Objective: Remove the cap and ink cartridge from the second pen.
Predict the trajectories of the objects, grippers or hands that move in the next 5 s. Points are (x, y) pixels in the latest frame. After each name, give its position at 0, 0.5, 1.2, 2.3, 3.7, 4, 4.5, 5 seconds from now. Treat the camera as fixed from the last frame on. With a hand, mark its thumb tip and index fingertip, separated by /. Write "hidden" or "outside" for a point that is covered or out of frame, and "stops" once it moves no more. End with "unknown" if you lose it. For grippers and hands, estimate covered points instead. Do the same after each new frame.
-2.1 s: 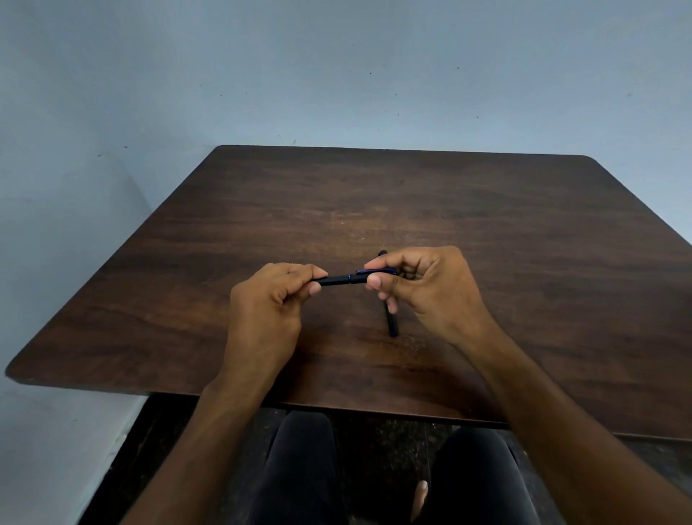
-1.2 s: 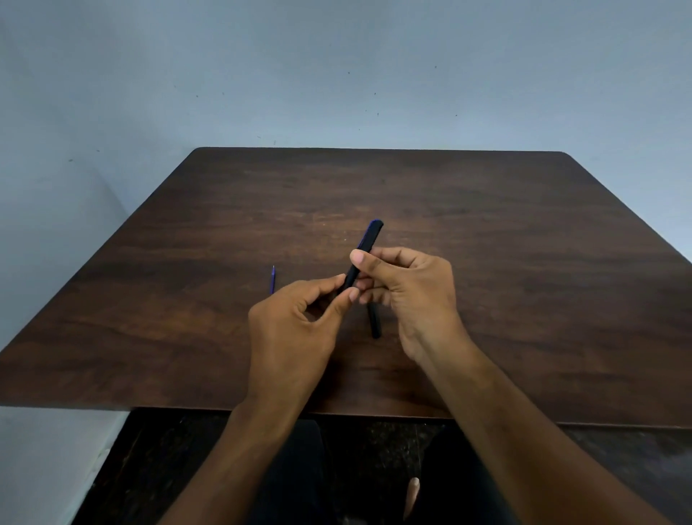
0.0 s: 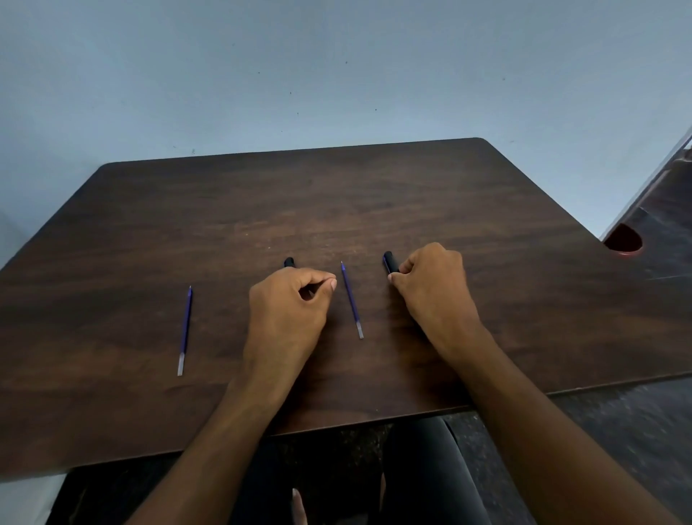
black pen barrel: (294, 310) (294, 310) (294, 310) (317, 318) (316, 297) (316, 293) (336, 292) (350, 304)
black pen cap with blue clip: (290, 268) (290, 268) (290, 268) (274, 268) (261, 270) (261, 269) (245, 262) (276, 282)
black pen grip with blue tip: hidden hidden hidden hidden hidden hidden (293, 269) (310, 272)
left hand: (331, 278)/(334, 272) (305, 270)/(304, 262) (245, 282)/(246, 273) (274, 268)/(278, 276) (259, 262)/(261, 268) (261, 259)/(263, 264) (240, 250)/(243, 261) (285, 274)/(265, 276)
right hand: (387, 272)/(396, 279) (384, 262)/(396, 273) (277, 289)/(303, 281) (284, 279)/(279, 299) (279, 284)/(282, 307) (278, 282)/(288, 311) (305, 277)/(309, 300) (322, 284)/(317, 305)

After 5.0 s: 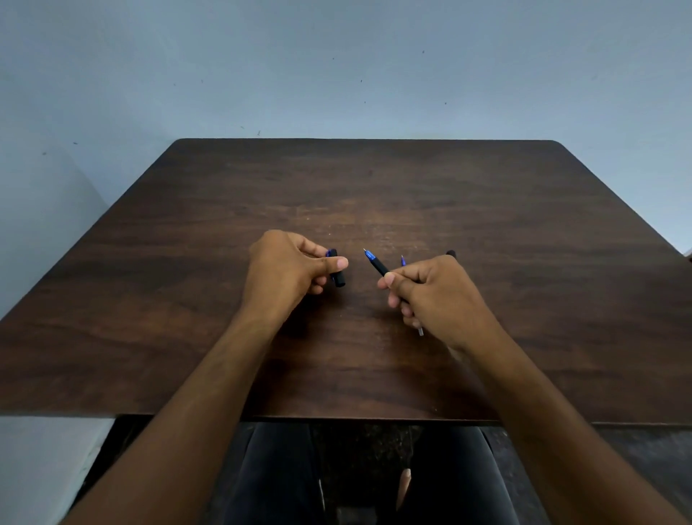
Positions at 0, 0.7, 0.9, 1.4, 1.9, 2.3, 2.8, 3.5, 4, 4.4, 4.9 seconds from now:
black pen barrel: (412, 299) (420, 309) (419, 311) (408, 312) (400, 307) (403, 296) (399, 301) (394, 300) (400, 298) (394, 299) (391, 297)
black pen grip with blue tip: (375, 262) (383, 261) (381, 263) (370, 261) (363, 264) (364, 256) (359, 263) (351, 261) (359, 261) (351, 261) (348, 261)
left hand: (348, 262)/(328, 261) (355, 263)/(334, 272) (351, 262)/(335, 272) (363, 254)/(365, 254) (363, 257)/(369, 255) (364, 252)/(372, 247) (362, 259)/(363, 255) (359, 253)/(361, 256) (357, 267)/(360, 258) (350, 264)/(354, 265) (358, 251)/(351, 260)
right hand: (386, 276)/(379, 296) (397, 276)/(385, 289) (395, 279)/(383, 291) (385, 276)/(370, 289) (376, 277)/(367, 299) (377, 270)/(370, 294) (371, 275)/(364, 298) (365, 276)/(361, 298) (372, 275)/(367, 298) (364, 275)/(361, 298) (363, 274)/(361, 300)

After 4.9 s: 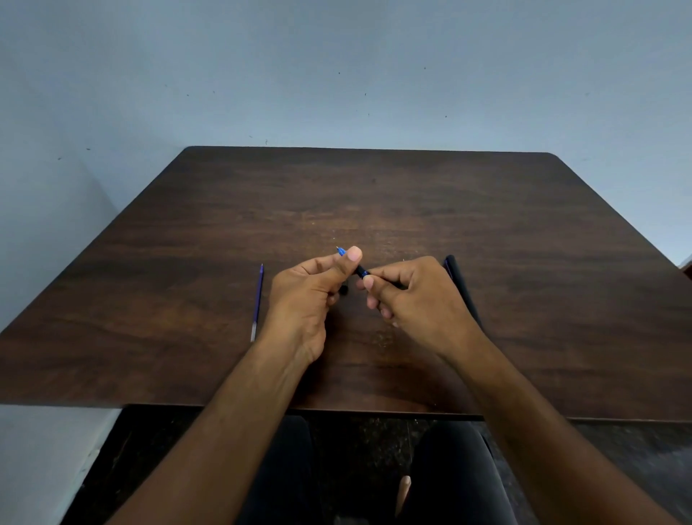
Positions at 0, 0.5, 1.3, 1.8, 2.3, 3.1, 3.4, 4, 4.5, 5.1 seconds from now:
black pen barrel: (394, 297) (395, 296) (392, 297) (392, 297) (394, 297) (406, 312) (411, 324) (409, 329) (396, 324) (388, 319)
black pen grip with blue tip: (353, 262) (354, 262) (349, 262) (347, 259) (343, 256) (326, 252) (336, 303) (340, 309) stops
blue ink cartridge: hidden hidden hidden hidden hidden (383, 290) (387, 293) (385, 298) (372, 290) (355, 277)
left hand: (363, 252)/(356, 261) (359, 258)/(363, 259) (359, 255)/(353, 261) (351, 247)/(358, 255) (350, 242)/(345, 253) (334, 233)/(325, 251) (360, 291)/(333, 298) (367, 295)/(329, 304) (363, 268)/(363, 275) (349, 261)/(348, 267)
right hand: (367, 275)/(365, 299) (368, 274)/(364, 295) (364, 276)/(361, 297) (365, 275)/(362, 297) (366, 277)/(363, 296) (378, 285)/(372, 299) (383, 286)/(371, 296) (380, 288)/(370, 301) (365, 280)/(359, 297) (360, 281)/(348, 291)

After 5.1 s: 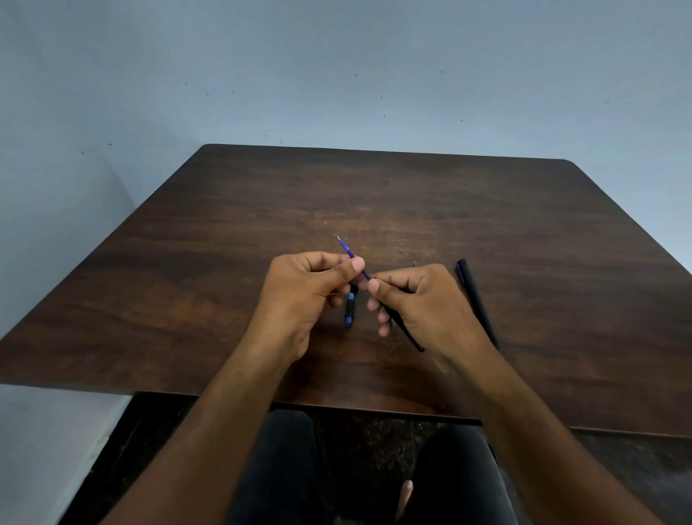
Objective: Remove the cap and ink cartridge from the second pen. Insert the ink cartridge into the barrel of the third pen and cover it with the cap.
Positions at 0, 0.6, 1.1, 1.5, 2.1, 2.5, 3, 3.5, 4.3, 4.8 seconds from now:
black pen barrel: (398, 320) (394, 305) (385, 308) (377, 314) (373, 315) (373, 309) (383, 290) (387, 295) (377, 285) (364, 282)
blue ink cartridge: (367, 277) (345, 260) (292, 240) (256, 295) (265, 300) stops
blue ink cartridge: (422, 300) (422, 300) (422, 300) (422, 300) (422, 300) (422, 300) (422, 300) (422, 300) (425, 299) (436, 260)
left hand: (361, 261)/(359, 267) (335, 249)/(338, 251) (286, 218)/(286, 216) (268, 265)/(258, 271) (279, 273)/(265, 277) (295, 259)/(287, 262) (396, 282)/(388, 269) (400, 283)/(391, 281) (393, 276)/(387, 271) (376, 283)/(377, 268)
right hand: (371, 281)/(359, 291) (374, 293)/(374, 277) (367, 297)/(365, 284) (356, 299)/(352, 286) (352, 300)/(349, 289) (348, 282)/(351, 281) (395, 263)/(396, 272) (432, 271)/(428, 284) (406, 291)/(432, 285) (435, 247)/(440, 261)

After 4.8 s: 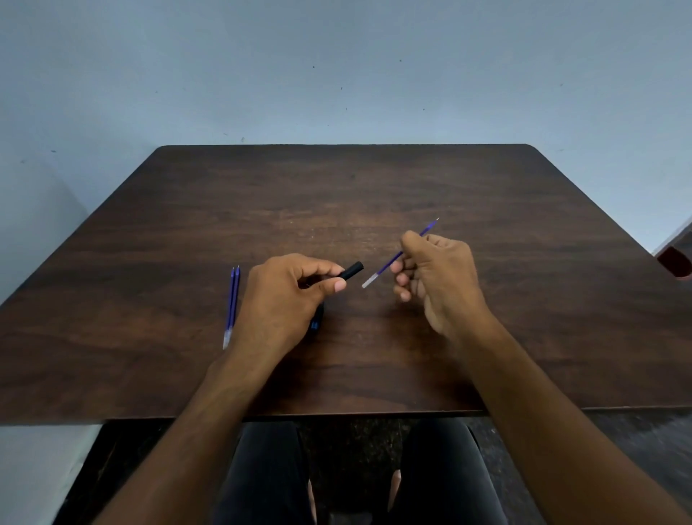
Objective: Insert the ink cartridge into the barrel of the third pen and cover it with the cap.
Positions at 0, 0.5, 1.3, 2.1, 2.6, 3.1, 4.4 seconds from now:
black pen barrel: (330, 281) (327, 286) (322, 282) (322, 281) (325, 279) (309, 278) (293, 282)
black pen grip with blue tip: (317, 316) (317, 316) (317, 316) (317, 316) (317, 316) (317, 316) (388, 260)
blue ink cartridge: (401, 253) (400, 240) (373, 255) (365, 261) (355, 268) (329, 271) (316, 275)
left hand: (342, 282)/(342, 266) (336, 285)/(339, 269) (330, 284)/(337, 270) (329, 282)/(336, 268) (330, 282)/(337, 266) (313, 285)/(319, 270) (296, 282)/(302, 267)
right hand: (400, 241)/(405, 255) (403, 230)/(404, 242) (372, 255)/(372, 265) (366, 264)/(367, 270) (379, 253)/(379, 259) (351, 254)/(358, 264) (377, 264)/(369, 252)

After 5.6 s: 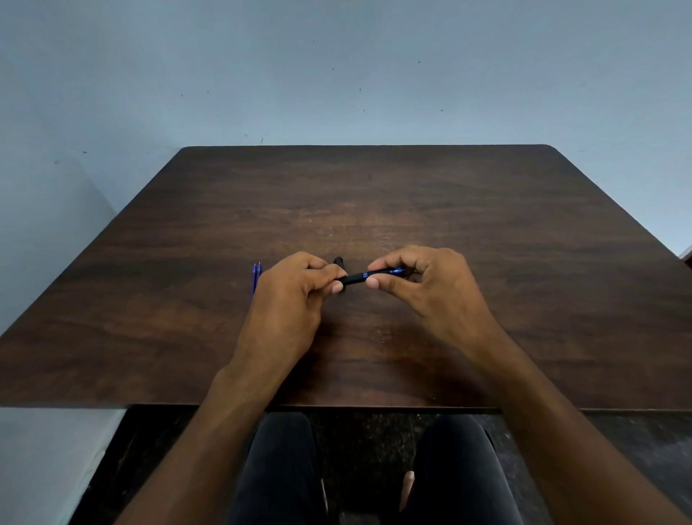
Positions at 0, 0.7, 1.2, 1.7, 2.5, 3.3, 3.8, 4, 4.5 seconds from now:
black pen barrel: (331, 284) (323, 278) (321, 279) (323, 280) (323, 279) (319, 281) (277, 275) (274, 273) (282, 277)
black pen cap with blue clip: (338, 272) (338, 272) (338, 272) (338, 272) (338, 272) (338, 272) (338, 272) (338, 274) (366, 272)
black pen grip with blue tip: (386, 273) (374, 267) (372, 270) (371, 273) (371, 273) (368, 275) (323, 262) (320, 261) (327, 268)
left hand: (334, 281)/(344, 269) (324, 276)/(333, 264) (323, 275)/(333, 265) (324, 278)/(334, 267) (324, 278)/(334, 267) (318, 284)/(328, 272) (276, 275)/(284, 264) (272, 273)/(282, 261) (280, 276)/(289, 265)
right hand: (371, 281)/(369, 269) (383, 267)/(385, 267) (381, 263)/(384, 266) (379, 257)/(384, 286) (380, 269)/(385, 281) (377, 263)/(385, 291) (359, 260)/(344, 250) (349, 277)/(328, 263) (359, 274)/(355, 264)

